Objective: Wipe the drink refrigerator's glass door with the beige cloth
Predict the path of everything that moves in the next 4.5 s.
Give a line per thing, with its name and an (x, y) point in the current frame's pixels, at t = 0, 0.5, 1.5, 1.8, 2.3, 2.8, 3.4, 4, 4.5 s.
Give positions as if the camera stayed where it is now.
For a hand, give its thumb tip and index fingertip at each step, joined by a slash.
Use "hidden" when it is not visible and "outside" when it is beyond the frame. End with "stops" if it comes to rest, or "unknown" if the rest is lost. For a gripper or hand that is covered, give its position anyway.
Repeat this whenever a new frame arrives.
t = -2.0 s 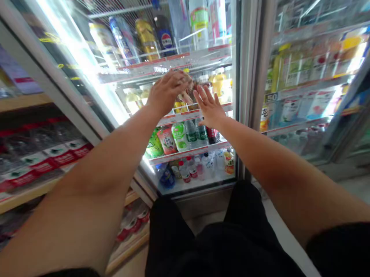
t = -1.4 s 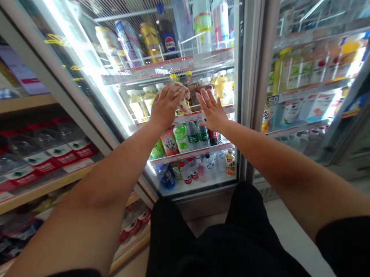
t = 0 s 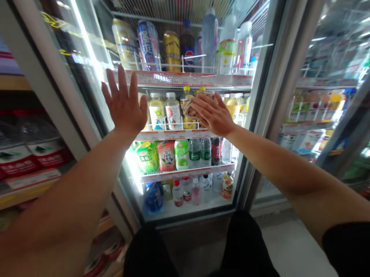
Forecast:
beige cloth: (193, 107) (182, 86) (195, 87) (197, 66) (202, 92) (177, 89) outside (163, 20) (164, 62)
left hand: (146, 100)/(132, 71) (145, 100)/(134, 76) (147, 110)/(133, 78) (148, 108)/(135, 80) (151, 107)/(135, 85) (151, 108)/(139, 86) stops
right hand: (199, 115)/(189, 104) (185, 101)/(176, 87) (198, 99)/(190, 83) (202, 81)/(195, 60) (206, 105)/(197, 90) (184, 97)/(173, 85) (168, 22)/outside (170, 40)/(162, 18) (176, 70)/(161, 55)

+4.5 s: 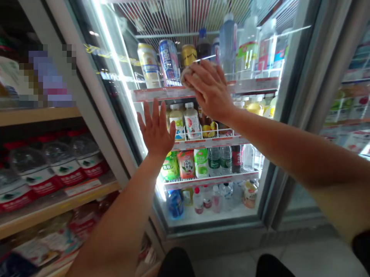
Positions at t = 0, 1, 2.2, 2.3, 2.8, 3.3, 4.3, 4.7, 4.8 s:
beige cloth: (188, 77) (218, 74) (202, 59) (183, 62) (156, 50) (246, 14) (179, 132) (172, 93) (200, 113)
left hand: (176, 122)/(164, 102) (175, 122)/(164, 103) (174, 124)/(165, 104) (174, 123)/(165, 104) (174, 124)/(165, 104) (175, 124)/(165, 104) (187, 143)/(188, 134) (177, 107)/(171, 90) (202, 121)/(201, 104)
right hand: (200, 84)/(186, 71) (220, 90)/(214, 74) (207, 76)/(201, 56) (191, 78)/(182, 59) (167, 64)/(151, 45) (247, 24)/outside (224, 111)/(225, 88) stops

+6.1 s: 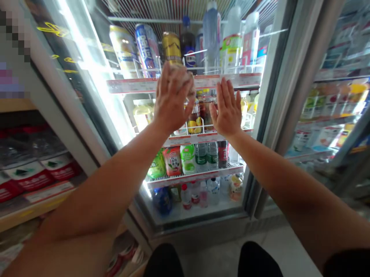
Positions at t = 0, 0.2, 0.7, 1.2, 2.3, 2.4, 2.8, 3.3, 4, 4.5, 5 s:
beige cloth: (183, 80) (186, 75) (170, 48) (161, 39) (182, 72) (160, 53) (164, 74) (158, 94) (170, 129) (156, 121) (141, 114)
left hand: (191, 95)/(193, 77) (188, 89)/(195, 83) (168, 68)/(175, 37) (160, 56)/(154, 29) (181, 83)/(188, 70) (165, 70)/(167, 54) (166, 91)/(175, 78) (165, 117)/(170, 96) (167, 136)/(180, 131) unknown

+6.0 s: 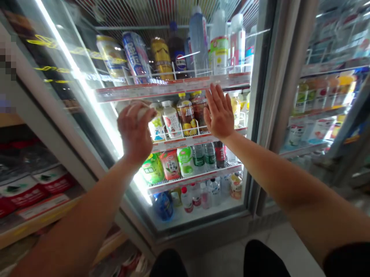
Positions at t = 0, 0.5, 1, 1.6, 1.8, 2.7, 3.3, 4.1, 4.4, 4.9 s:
beige cloth: (143, 114) (177, 111) (184, 81) (150, 45) (170, 77) (131, 90) (158, 128) (167, 128) (173, 136) (173, 136)
left hand: (147, 123)/(155, 112) (175, 119)/(184, 113) (185, 87)/(186, 79) (153, 61)/(157, 43) (168, 88)/(176, 74) (137, 107)/(145, 89) (154, 140)/(168, 132) (169, 136)/(168, 111) (142, 133)/(136, 112) (143, 134)/(137, 114)
right hand: (207, 109)/(204, 86) (208, 110)/(204, 86) (208, 110)/(203, 87) (210, 111)/(203, 90) (210, 112)/(203, 91) (211, 113)/(203, 93) (210, 114)/(203, 93) (177, 140)/(156, 127) (179, 144)/(166, 140) (171, 153)/(164, 148)

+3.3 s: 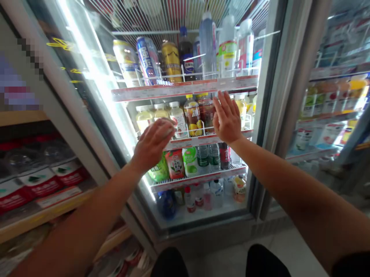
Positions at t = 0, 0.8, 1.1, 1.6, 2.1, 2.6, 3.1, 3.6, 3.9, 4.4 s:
beige cloth: (166, 128) (175, 127) (180, 135) (181, 136) (181, 130) (184, 120) (183, 90) (158, 84) (160, 46) (146, 60)
left hand: (162, 139)/(176, 131) (177, 135)/(178, 111) (151, 132)/(147, 112) stops
right hand: (217, 115)/(211, 95) (184, 140)/(166, 126) (186, 143)/(174, 139) (178, 152)/(171, 146) (179, 148)/(171, 143) (183, 135)/(171, 128) (180, 108)/(167, 94) (160, 97)/(143, 87) (153, 64)/(143, 45) (139, 78)/(125, 65)

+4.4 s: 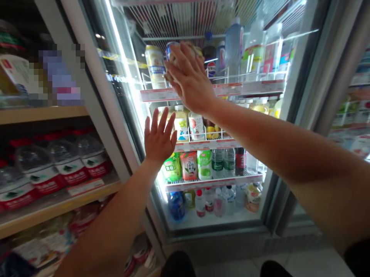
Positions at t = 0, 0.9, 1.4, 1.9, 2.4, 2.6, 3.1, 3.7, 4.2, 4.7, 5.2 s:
beige cloth: (180, 62) (197, 75) (202, 103) (206, 113) (199, 133) (198, 139) (180, 180) (190, 146) (211, 104) (202, 72) (172, 85)
right hand: (172, 79)/(161, 66) (193, 90)/(180, 79) (209, 109)/(192, 96) (212, 122)/(195, 119) (201, 146)/(190, 144) (199, 151)/(189, 147) (179, 188)/(176, 187) (194, 158)/(184, 157) (209, 120)/(196, 111) (203, 88)/(191, 65) (176, 89)/(160, 82)

